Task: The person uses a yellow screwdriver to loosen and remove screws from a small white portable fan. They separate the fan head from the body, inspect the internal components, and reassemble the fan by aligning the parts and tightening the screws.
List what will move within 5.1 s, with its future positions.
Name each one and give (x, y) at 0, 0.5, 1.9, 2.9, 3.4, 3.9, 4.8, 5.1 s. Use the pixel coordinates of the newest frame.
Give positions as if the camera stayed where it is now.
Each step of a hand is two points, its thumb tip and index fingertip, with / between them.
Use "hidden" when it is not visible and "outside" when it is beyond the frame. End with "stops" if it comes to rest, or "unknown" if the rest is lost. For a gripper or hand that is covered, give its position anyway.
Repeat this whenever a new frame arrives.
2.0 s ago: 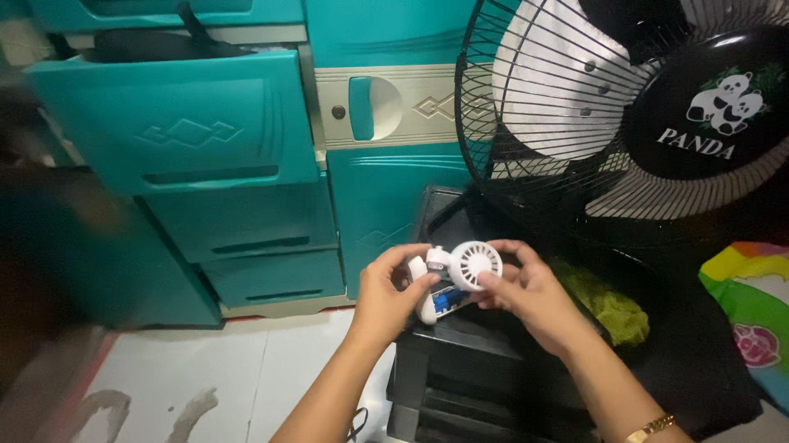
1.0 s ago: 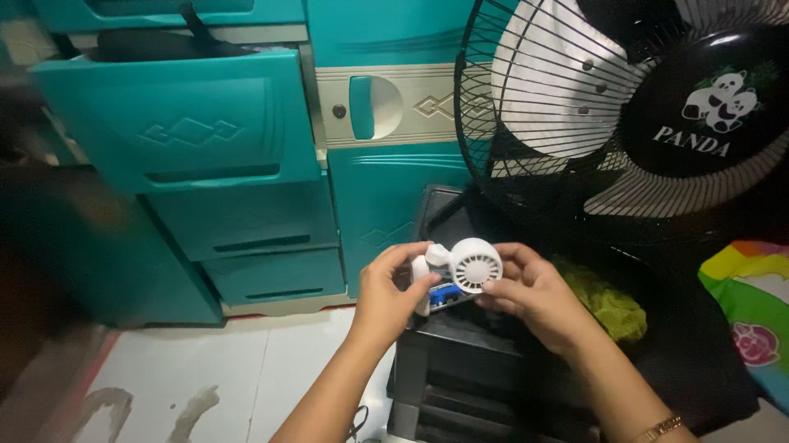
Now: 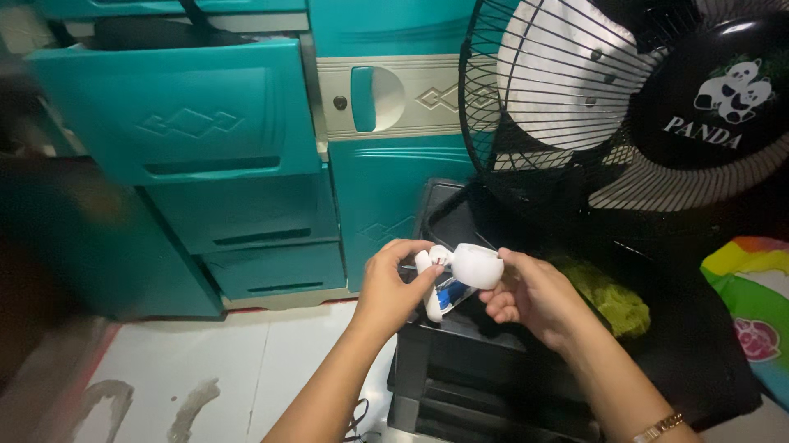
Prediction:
small white portable fan: (456, 267) (464, 269) (463, 268) (465, 276) (464, 277) (459, 267) (463, 293) (460, 287)
left hand: (439, 269)/(431, 249) (444, 276)/(438, 237) (436, 282)/(432, 237) (434, 301)/(438, 268) (432, 299)/(435, 273) (441, 279)/(419, 275) (456, 292)/(444, 281) (461, 303)/(451, 288)
right hand: (503, 251)/(484, 273) (501, 289)/(492, 249) (480, 293)/(478, 251) (468, 303)/(475, 248) (469, 304)/(477, 247) (475, 290)/(483, 258) (469, 283)/(465, 257) (472, 295)/(468, 277)

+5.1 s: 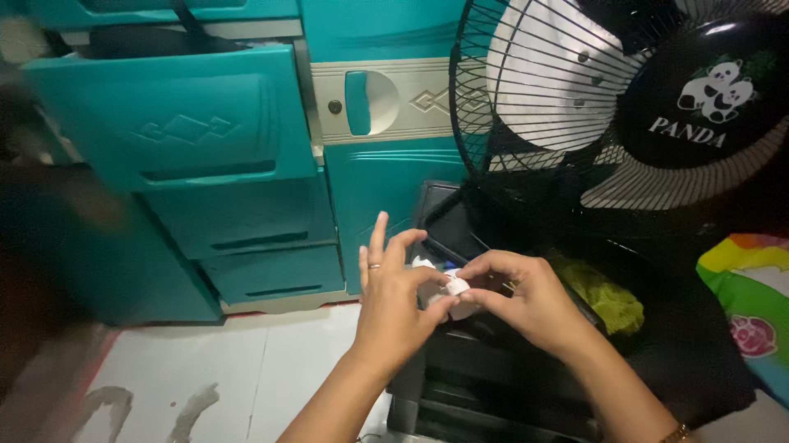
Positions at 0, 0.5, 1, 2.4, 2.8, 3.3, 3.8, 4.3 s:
small white portable fan: (454, 289) (451, 285) (441, 282) (443, 279) (443, 275) (452, 280) (444, 288) (452, 291)
left hand: (455, 305)/(445, 291) (433, 268)/(421, 264) (444, 279)/(448, 292) (413, 246)/(470, 275) (413, 242)/(456, 284) (426, 278)/(443, 288) (437, 299)/(425, 282) (447, 301)/(437, 284)
right hand: (467, 297)/(462, 279) (463, 331)/(455, 274) (454, 282)/(449, 265) (487, 269)/(465, 279) (444, 312)/(455, 274) (466, 289)/(460, 280) (460, 303)/(472, 257) (460, 309)/(474, 289)

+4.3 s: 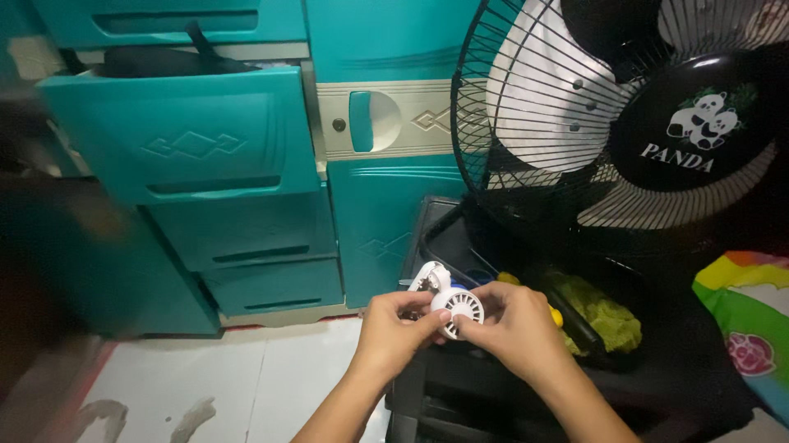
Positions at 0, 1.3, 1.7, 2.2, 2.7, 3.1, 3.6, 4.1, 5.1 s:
small white portable fan: (451, 305) (447, 299) (432, 283) (426, 278) (434, 288) (422, 274) (439, 284) (468, 303) (454, 282)
left hand: (447, 315)/(437, 298) (432, 303)/(442, 289) (445, 295)/(428, 306) (418, 287)/(428, 299) (435, 298)/(430, 278) (428, 284)/(427, 276) (441, 290)/(446, 273) (414, 288)/(400, 268) (414, 282)/(428, 267)
right hand: (459, 323)/(473, 303) (500, 263)/(458, 288) (455, 281)/(441, 298) (441, 282)/(444, 304) (465, 271)/(440, 292) (447, 278)/(447, 295) (450, 291)/(447, 278) (500, 276)/(472, 280) (463, 278)/(479, 264)

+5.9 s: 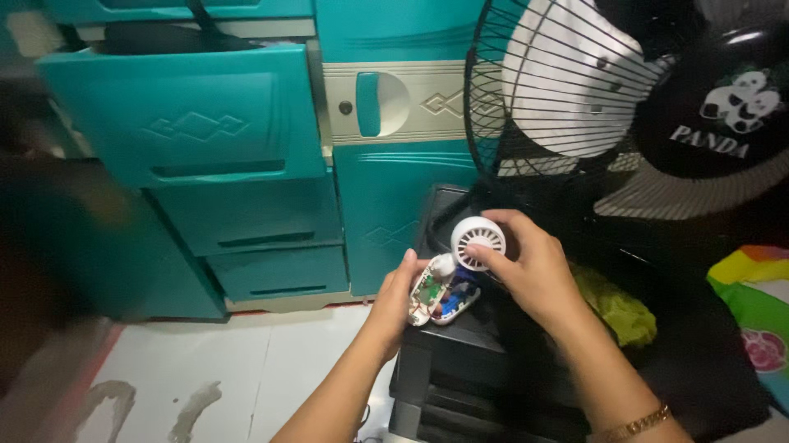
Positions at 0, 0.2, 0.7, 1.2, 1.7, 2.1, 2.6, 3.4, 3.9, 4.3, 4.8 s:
small white portable fan: (454, 265) (445, 264) (449, 258) (438, 256) (436, 259) (443, 263) (452, 269) (441, 260) (444, 263) (453, 259) (455, 260)
left hand: (409, 252)/(444, 267) (404, 251)/(444, 272) (437, 265)/(449, 275) (436, 269)/(440, 267) (388, 252)/(439, 266) (385, 254)/(436, 260) (395, 253)/(445, 264) (431, 270)/(446, 275) (413, 271)/(442, 267) (436, 292)/(415, 241) (441, 299)/(437, 259)
right hand: (470, 251)/(483, 218) (454, 238)/(464, 205) (454, 233)/(455, 211) (451, 244)/(456, 211) (454, 241)/(455, 216) (470, 260)/(477, 205) (463, 236)/(478, 228) (489, 211)/(455, 229) (470, 247)/(466, 217) (490, 233)/(471, 233) (488, 237)/(473, 223)

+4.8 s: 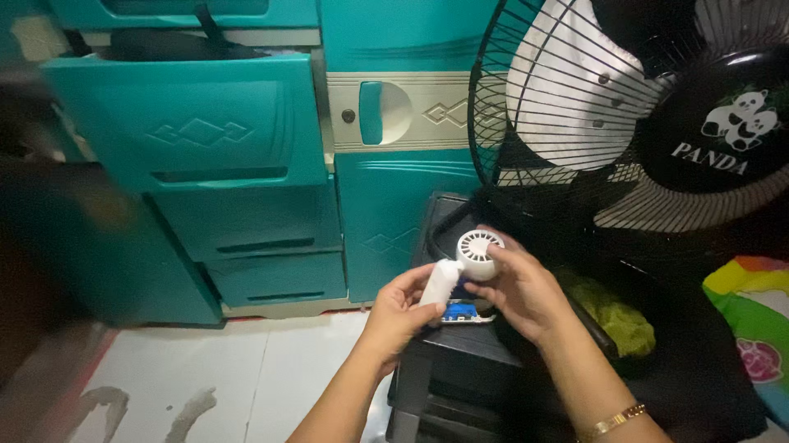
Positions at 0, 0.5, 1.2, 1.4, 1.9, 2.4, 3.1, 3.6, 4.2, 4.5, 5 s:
small white portable fan: (460, 269) (463, 266) (443, 253) (419, 250) (400, 245) (413, 254) (413, 266) (422, 274) (424, 277) (429, 279) (422, 280)
white fan casing half with blue battery: (464, 313) (464, 313) (464, 313) (458, 307) (454, 285) (453, 303) stops
tiny white plastic piece: hidden hidden hidden (430, 325) (430, 325) (430, 325) (452, 295) (467, 274) (451, 286) stops
left hand: (445, 308)/(441, 267) (440, 305)/(444, 262) (448, 279)/(443, 267) (427, 265)/(425, 275) (400, 246)/(416, 248) (409, 255)/(432, 252) (407, 264)/(428, 263) (428, 278)/(440, 277) (426, 280)/(441, 286) (430, 281)/(442, 286) (416, 279)/(432, 283)
right hand: (494, 246)/(478, 232) (482, 262)/(487, 222) (453, 262)/(468, 220) (469, 305)/(452, 274) (469, 297)/(461, 273) (457, 315)/(468, 310) (454, 314)/(461, 315) (472, 272)/(467, 271) (457, 288)/(453, 282) (455, 290)/(454, 285) (453, 298)/(453, 290)

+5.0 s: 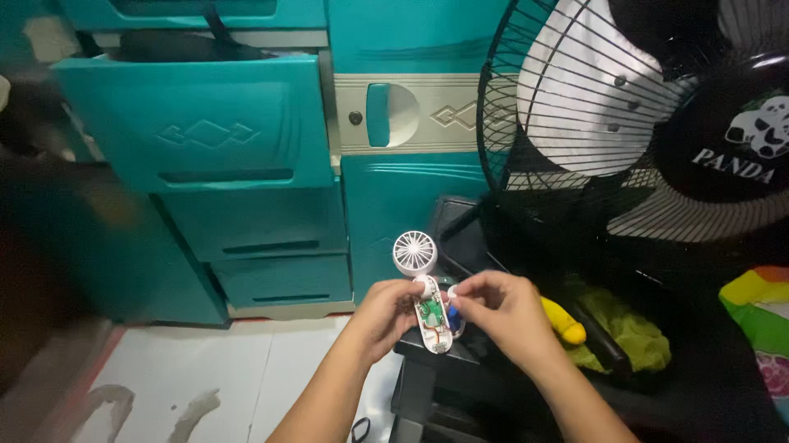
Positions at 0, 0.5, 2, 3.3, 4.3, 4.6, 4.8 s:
small white portable fan: (424, 285) (431, 285) (429, 285) (438, 267) (453, 271) stops
tiny white plastic piece: (451, 293) (441, 303) (436, 319) hidden hidden hidden hidden
left hand: (419, 284)/(434, 288) (426, 285)/(437, 292) (423, 283)/(439, 290) (440, 276)/(451, 276) (443, 276)/(466, 270) (450, 279)/(464, 262) (441, 278)/(455, 264)
right hand: (455, 304)/(455, 296) (446, 311)/(451, 302) (459, 311)/(459, 300) (438, 324)/(454, 286) (465, 279)/(474, 266) (457, 279)/(463, 276) (472, 278)/(468, 277)

